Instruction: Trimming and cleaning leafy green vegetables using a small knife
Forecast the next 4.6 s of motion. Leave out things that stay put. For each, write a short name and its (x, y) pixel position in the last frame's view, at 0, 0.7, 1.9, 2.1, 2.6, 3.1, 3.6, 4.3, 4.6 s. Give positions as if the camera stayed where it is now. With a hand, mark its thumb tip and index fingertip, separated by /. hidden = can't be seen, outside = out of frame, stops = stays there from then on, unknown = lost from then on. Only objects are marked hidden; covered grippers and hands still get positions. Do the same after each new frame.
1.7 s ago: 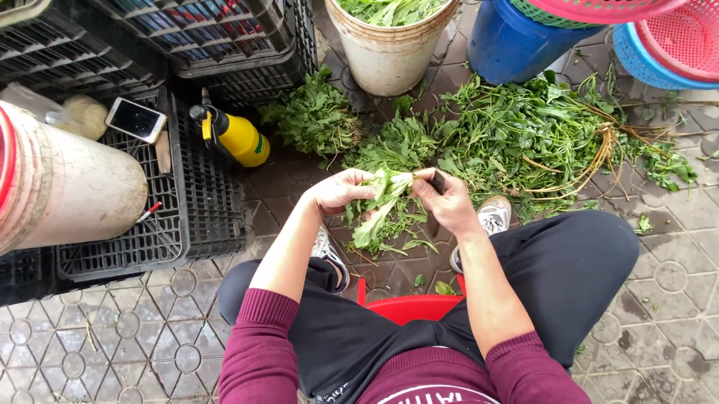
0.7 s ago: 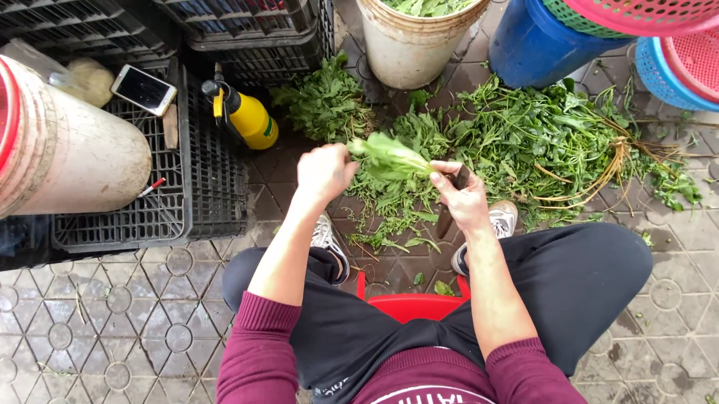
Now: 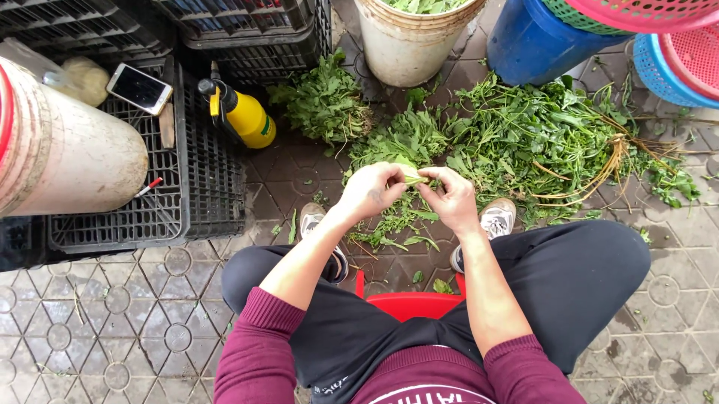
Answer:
small knife: (437, 189) (459, 110) (446, 214) (436, 212) (433, 216) (428, 213) (444, 206) (466, 77) (445, 185)
broad-leaved green plant: (407, 180) (421, 55) hidden hidden hidden hidden hidden hidden hidden
leafy green sprig: hidden hidden (415, 202) (407, 189) (398, 174) (399, 182) (408, 185) hidden hidden
left hand: (402, 187)/(400, 184) (402, 241)/(395, 217) (372, 178)/(371, 151) (390, 173)/(388, 169) (412, 174)/(409, 173) (412, 188)/(410, 182) (417, 192)/(418, 185) (394, 235)/(389, 217) (368, 190)/(362, 163)
right hand: (416, 184)/(419, 172) (474, 37)/(467, 56) (422, 186)/(426, 192) (427, 171)/(426, 182) (455, 164)/(419, 167) (434, 171)/(424, 167) (418, 179)/(421, 175) (473, 6)/(481, 6) (443, 146)/(438, 157)

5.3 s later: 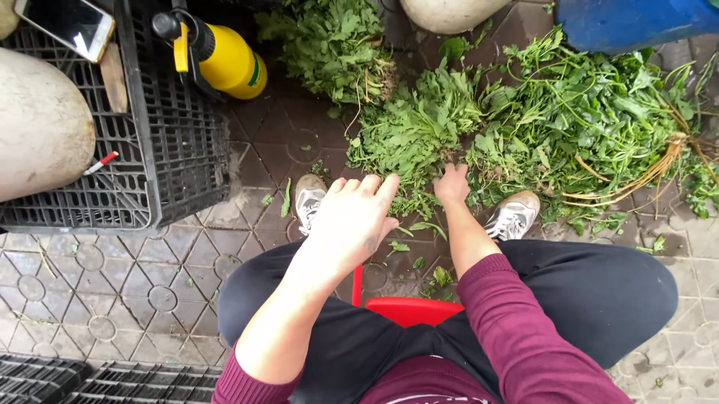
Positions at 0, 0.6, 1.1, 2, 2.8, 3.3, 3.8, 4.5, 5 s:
small knife: (476, 194) (478, 202) (447, 177) (468, 219) (462, 203) (469, 223) (525, 244) (472, 233) (458, 238)
leafy green plant: hidden (424, 183) (399, 174) (428, 192) (430, 190) (456, 179) (479, 198) (469, 182) (433, 168)
left hand: (394, 225)/(392, 188) (395, 205)/(389, 174) (379, 190)/(378, 157) (415, 192)/(416, 182) (423, 193)/(421, 188) (425, 162)/(440, 148) (449, 244)/(455, 229) (462, 194)/(464, 182) (434, 176)/(434, 167)
right hand: (437, 178)/(445, 170) (445, 193)/(452, 191) (422, 186)/(429, 177) (474, 163)/(456, 169) (432, 196)/(451, 158) (496, 166)/(487, 172) (534, 185)/(529, 178) (492, 166)/(486, 184) (478, 187)/(456, 174)

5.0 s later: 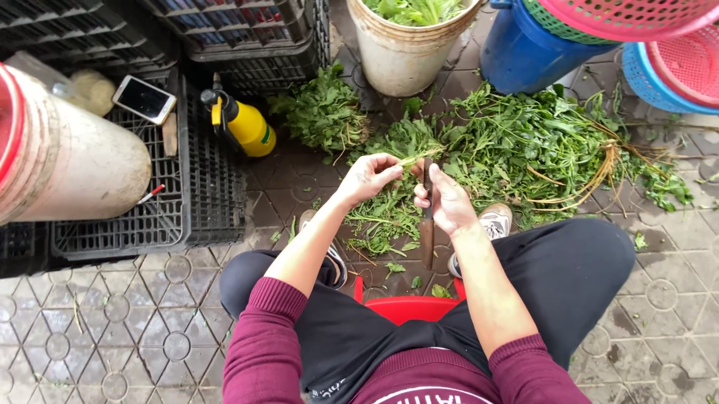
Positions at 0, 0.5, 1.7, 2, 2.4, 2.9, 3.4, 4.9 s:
small knife: (428, 211) (436, 218) (477, 182) (470, 193) (440, 187) (449, 77) hidden (421, 225)
leafy green plant: (402, 165) (410, 178) (424, 178) (409, 183) (402, 183) hidden hidden hidden
left hand: (403, 169)/(403, 166) (413, 193)/(416, 173) (411, 194)/(411, 164) (421, 183)/(424, 186) (416, 175)/(413, 179) (375, 142)/(376, 135) (353, 143)/(345, 132) (408, 177)/(403, 175)
right hand: (432, 164)/(417, 162) (430, 164)/(429, 170) (448, 164)/(450, 162) (450, 160)/(454, 156) (405, 167)/(404, 165) (433, 62)/(420, 79) (396, 227)/(402, 218) (416, 171)/(411, 172)

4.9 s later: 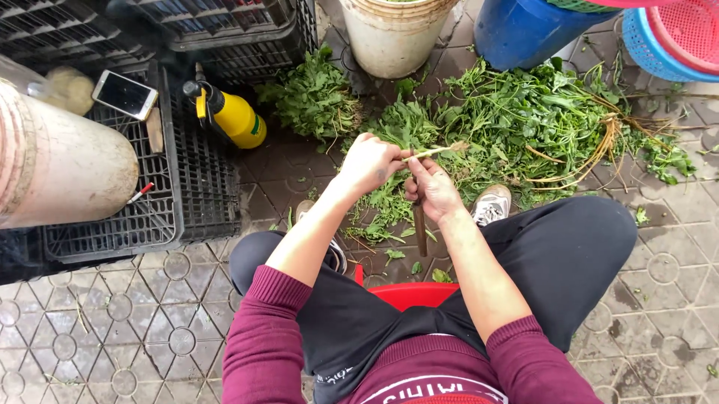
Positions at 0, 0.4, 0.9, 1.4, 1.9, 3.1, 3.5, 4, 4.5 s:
small knife: (418, 213) (451, 184) (413, 111) (447, 57) (394, 212) (494, 167) (442, 208) (424, 191) (422, 164)
thin leafy green sprig: (413, 157) (396, 152) (383, 144) hidden hidden hidden hidden hidden hidden
left hand: (403, 164)/(398, 163) (402, 131)/(408, 137) (384, 130)/(394, 136) (366, 123)/(367, 111) (363, 133)/(358, 118) (364, 140)/(363, 131) (367, 146)/(366, 136) (371, 156)/(373, 145) (362, 147)/(360, 127)
right hand: (411, 158)/(406, 159) (478, 146)/(465, 157) (382, 126)/(383, 128) (414, 46)/(417, 57) (387, 179)/(390, 182) (481, 135)/(493, 135) (435, 172)/(440, 169) (413, 193)/(419, 194) (408, 154)/(408, 155)

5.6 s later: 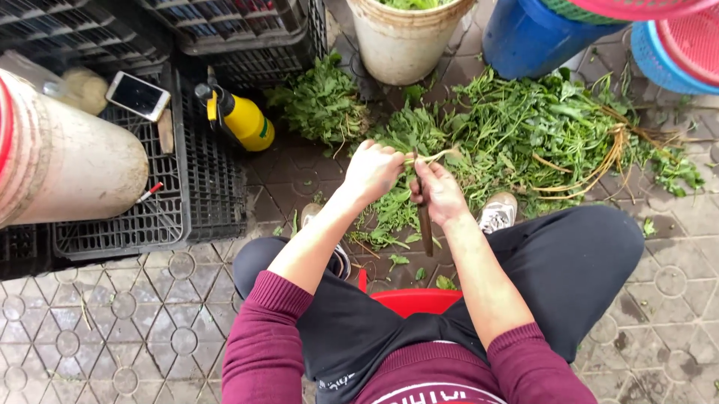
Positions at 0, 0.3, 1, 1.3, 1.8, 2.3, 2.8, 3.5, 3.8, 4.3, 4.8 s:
small knife: (422, 205) (456, 185) (458, 190) (456, 186) (453, 180) (449, 170) (461, 170) (468, 178) (446, 205) (451, 200) (457, 193)
small bunch of leafy greens: (407, 160) (404, 175) (361, 129) (361, 132) (351, 127) (376, 161) (381, 155) (399, 158) (367, 131) (348, 117) (367, 133)
left hand: (405, 167)/(397, 168) (407, 178)/(402, 179) (367, 136)/(372, 129) (367, 139)/(368, 132) (363, 125)/(362, 120) (384, 170)/(385, 153) (387, 166)/(385, 159) (408, 167)/(407, 158) (380, 135)/(382, 126) (358, 117)/(366, 112) (387, 137)/(384, 138)
right hand: (416, 157)/(414, 164) (494, 132)/(481, 144) (429, 189)/(427, 191) (433, 193)/(422, 186) (406, 175)/(402, 158) (419, 161)/(419, 151) (466, 141)/(437, 155) (515, 133)/(498, 138) (442, 168)/(446, 175) (417, 201)/(424, 194) (426, 183)/(428, 176)

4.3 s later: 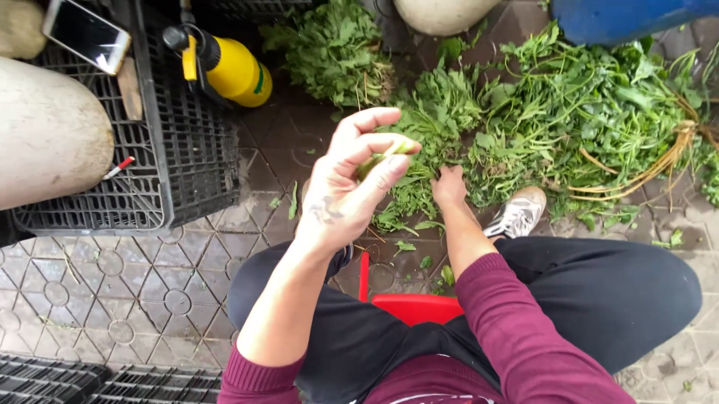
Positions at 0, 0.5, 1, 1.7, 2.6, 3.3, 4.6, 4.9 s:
small knife: (477, 197) (489, 197) (490, 220) (447, 224) (468, 183) (450, 207) (492, 114) hidden
small bunch of leafy greens: (388, 151) (403, 149) (419, 174) (433, 174) (428, 169) outside hidden hidden
left hand: (404, 157)/(415, 144) (430, 160)/(424, 157) (418, 186)/(417, 168) (426, 193)/(423, 181) (419, 180)/(415, 168) outside (378, 167)/(378, 144) (393, 171)/(395, 149)
right hand: (433, 179)/(441, 170) (455, 181)/(457, 171) (521, 168)/(475, 162) (462, 171)/(460, 188) (458, 169)/(459, 170) (452, 166)/(454, 165) (489, 114)/(494, 100) (465, 124)/(474, 105)

